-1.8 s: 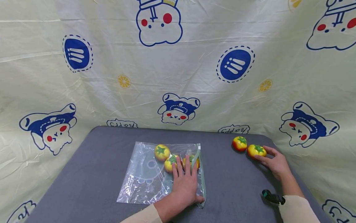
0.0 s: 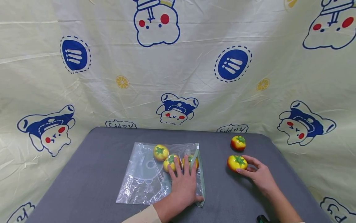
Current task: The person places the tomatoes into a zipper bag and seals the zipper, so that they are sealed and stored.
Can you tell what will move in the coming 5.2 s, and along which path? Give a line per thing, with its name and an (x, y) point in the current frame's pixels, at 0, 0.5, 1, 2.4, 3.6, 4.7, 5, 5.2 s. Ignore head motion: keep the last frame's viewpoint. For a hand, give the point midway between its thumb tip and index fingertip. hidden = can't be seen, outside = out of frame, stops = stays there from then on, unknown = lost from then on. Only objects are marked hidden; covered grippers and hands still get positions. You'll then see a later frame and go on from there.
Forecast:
yellow-red tomato: (237, 164) (227, 167) (220, 169) (210, 171) (206, 170) (201, 168) stops
yellow-red tomato: (190, 163) (190, 163) (190, 163) (190, 163) (190, 163) (185, 158) stops
right hand: (244, 161) (234, 164) (227, 166) (217, 168) (214, 168) (209, 166) stops

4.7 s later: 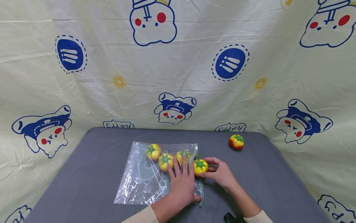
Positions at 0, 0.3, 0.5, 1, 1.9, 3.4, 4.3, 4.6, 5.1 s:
yellow-red tomato: (200, 167) (198, 167) (197, 167) (195, 166) (191, 166) (188, 164) stops
yellow-red tomato: (166, 162) (165, 162) (165, 162) (164, 162) (161, 162) (158, 163) stops
yellow-red tomato: (184, 158) (182, 158) (181, 158) (180, 157) (177, 155) (173, 155) stops
right hand: (207, 165) (207, 165) (206, 165) (206, 164) (203, 164) (205, 162) (226, 149) (231, 146) (239, 141)

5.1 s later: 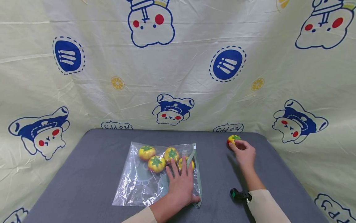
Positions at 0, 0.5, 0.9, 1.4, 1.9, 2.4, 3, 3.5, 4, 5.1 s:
yellow-red tomato: (234, 142) (234, 143) (235, 142) (235, 142) (234, 142) (235, 142) (235, 143) (235, 144) (234, 146) (230, 150)
right hand: (237, 141) (241, 139) (241, 139) (241, 141) (242, 142) (242, 142) (242, 143) (243, 144) (241, 145) (236, 148)

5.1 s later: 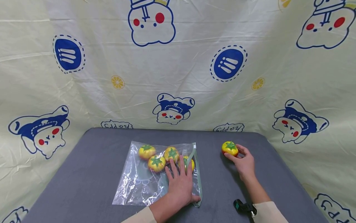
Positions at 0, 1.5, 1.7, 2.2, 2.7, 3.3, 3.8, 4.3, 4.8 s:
yellow-red tomato: (230, 149) (217, 161) (215, 163) (211, 169) (207, 172) (204, 173) (202, 173) (201, 173) (198, 171)
right hand: (237, 148) (224, 160) (223, 163) (218, 168) (215, 170) (213, 171) (212, 171) (210, 171) (207, 170)

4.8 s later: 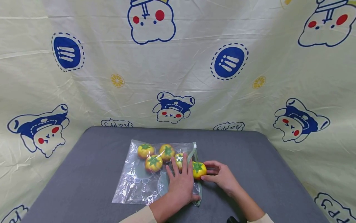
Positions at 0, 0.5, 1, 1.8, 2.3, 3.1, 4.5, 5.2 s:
yellow-red tomato: (180, 161) (177, 161) (173, 161) (170, 164) stops
yellow-red tomato: (198, 170) (195, 168) (192, 166) (188, 165) stops
yellow-red tomato: (167, 152) (164, 152) (161, 152) stops
right hand: (208, 169) (206, 167) (203, 165) (200, 165) (200, 165) (202, 164) (212, 174) (206, 187)

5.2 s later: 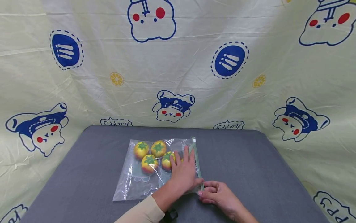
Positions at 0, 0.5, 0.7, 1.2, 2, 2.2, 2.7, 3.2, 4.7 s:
clear zipper bag: (160, 168) (160, 169) (160, 169) (161, 169) (160, 169) (160, 169) (160, 169) (161, 169) (166, 175)
yellow-red tomato: (150, 164) (150, 164) (150, 164) (150, 164) (150, 164) (150, 164) (150, 164) (150, 164) (155, 172)
left hand: (204, 163) (208, 165) (208, 163) (202, 153) (201, 140) (200, 139) (200, 141) (201, 139) (189, 134)
right hand: (206, 186) (205, 187) (205, 187) (206, 189) (206, 190) (206, 191) (206, 191) (207, 191) (217, 176)

